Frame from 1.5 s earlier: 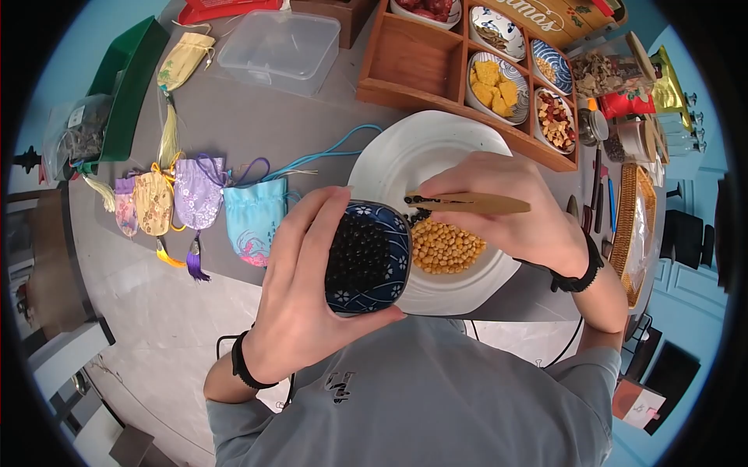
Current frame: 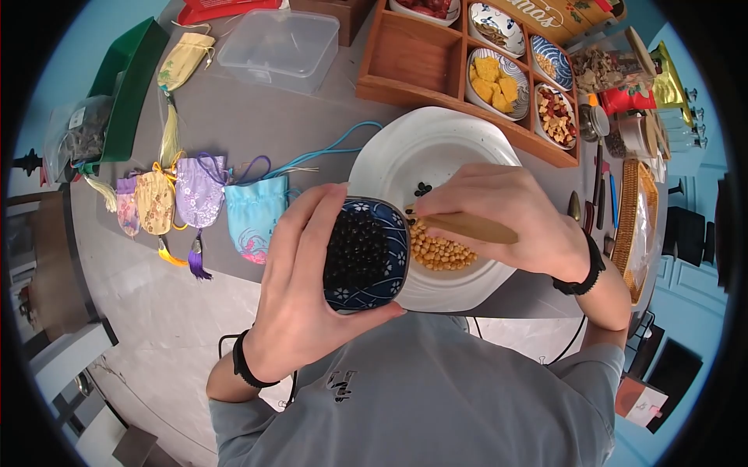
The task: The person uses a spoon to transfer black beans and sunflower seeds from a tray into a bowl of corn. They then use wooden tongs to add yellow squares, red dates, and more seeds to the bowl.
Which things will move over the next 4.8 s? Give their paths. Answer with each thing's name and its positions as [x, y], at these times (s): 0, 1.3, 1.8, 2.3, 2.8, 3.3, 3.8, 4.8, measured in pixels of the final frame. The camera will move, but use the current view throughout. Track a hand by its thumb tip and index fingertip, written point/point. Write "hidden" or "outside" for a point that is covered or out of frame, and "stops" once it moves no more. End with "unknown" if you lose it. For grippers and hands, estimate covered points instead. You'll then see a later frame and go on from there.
wooden tongs: [464, 224] [465, 219] [535, 250] [476, 236] [464, 229] [535, 270] [497, 216] [473, 218]
right hand: [453, 223]/[431, 206] [454, 226]/[430, 204] [462, 263]/[454, 227] [464, 228]/[437, 218] [458, 227]/[431, 214] [466, 288]/[456, 250] [468, 227]/[456, 204] [451, 229]/[438, 205]

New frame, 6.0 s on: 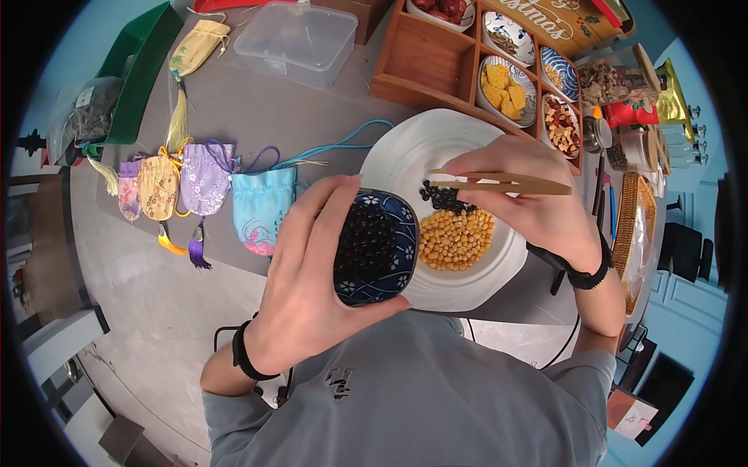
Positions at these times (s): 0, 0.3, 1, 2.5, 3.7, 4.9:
wooden tongs: [500, 182] [487, 176] [541, 248] [493, 219] [505, 194] [483, 211]
right hand: [466, 194]/[460, 170] [457, 198]/[448, 171] [466, 263]/[463, 225] [465, 229]/[453, 207] [466, 210]/[461, 183] [459, 226]/[449, 201]

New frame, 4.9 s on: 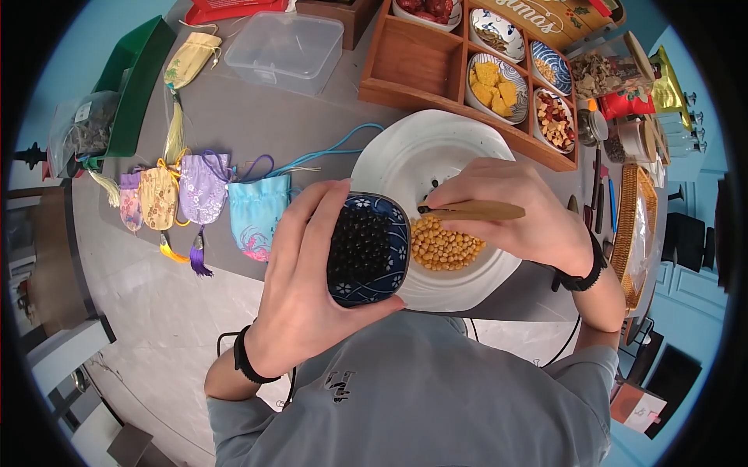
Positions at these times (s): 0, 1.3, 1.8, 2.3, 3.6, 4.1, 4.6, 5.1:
wooden tongs: [473, 210] [478, 214] [477, 212] [477, 217] [497, 223] [491, 220] [533, 251] [528, 190]
right hand: [450, 226]/[439, 202] [456, 225]/[447, 201] [452, 225]/[445, 200] [452, 223]/[445, 201] [468, 234]/[459, 207] [464, 230]/[457, 205] [470, 268]/[466, 227] [487, 207]/[485, 187]

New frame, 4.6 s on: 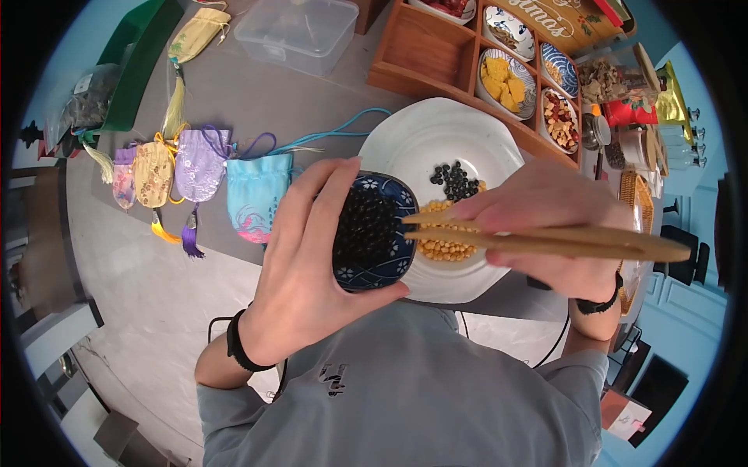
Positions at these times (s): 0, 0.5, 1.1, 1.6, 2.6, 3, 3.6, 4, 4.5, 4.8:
wooden tongs: [546, 239] [537, 183] [506, 198] [504, 194] [482, 206] [554, 238] [497, 195] [530, 187] [538, 167] [503, 162]
right hand: [482, 254]/[481, 211] [495, 197]/[494, 177] [479, 212]/[473, 189] [474, 211]/[468, 187] [456, 219]/[449, 194] [483, 242]/[483, 206] [467, 201]/[462, 178] [482, 203]/[480, 178] [490, 180]/[485, 151] [472, 175]/[468, 162]

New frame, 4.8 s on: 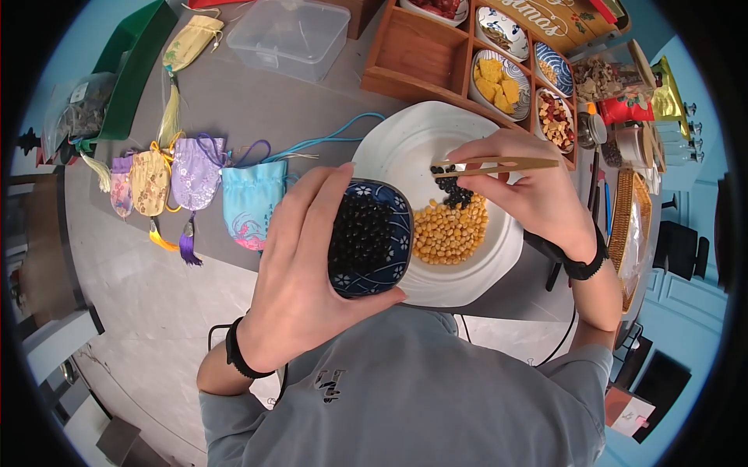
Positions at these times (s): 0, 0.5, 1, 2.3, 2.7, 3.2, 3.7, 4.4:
wooden tongs: [497, 165] [547, 216] [514, 151] [499, 181] [546, 211] [528, 162] [510, 161] [558, 163]
right hand: [466, 178]/[461, 166] [488, 230]/[480, 192] [478, 169]/[476, 154] [470, 196]/[463, 172] [484, 233]/[481, 186] [492, 174]/[486, 153] [482, 179]/[474, 155] [516, 178]/[510, 151]

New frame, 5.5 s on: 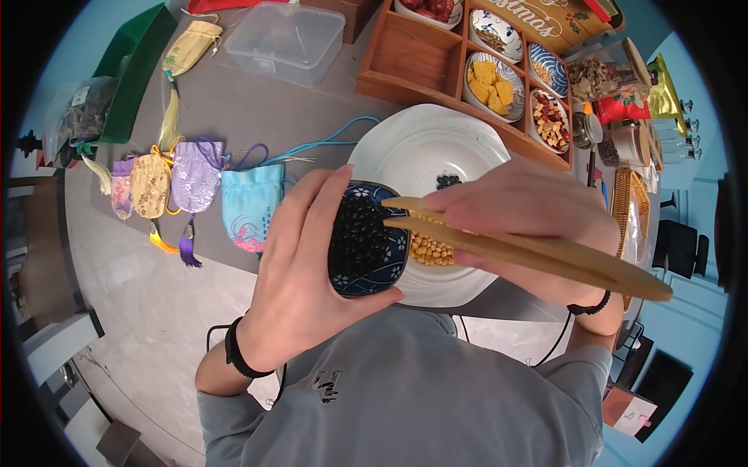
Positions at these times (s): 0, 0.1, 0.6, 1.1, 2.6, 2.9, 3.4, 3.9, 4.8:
wooden tongs: [529, 250] [537, 240] [525, 170] [512, 174] [548, 171] [528, 185] [540, 180] [519, 190] [545, 211]
right hand: [454, 268]/[457, 221] [465, 255]/[469, 211] [498, 183]/[492, 162] [488, 184]/[482, 166] [514, 183]/[510, 159] [499, 198]/[495, 177] [507, 192]/[505, 170] [491, 203]/[491, 181] [483, 220]/[483, 184]

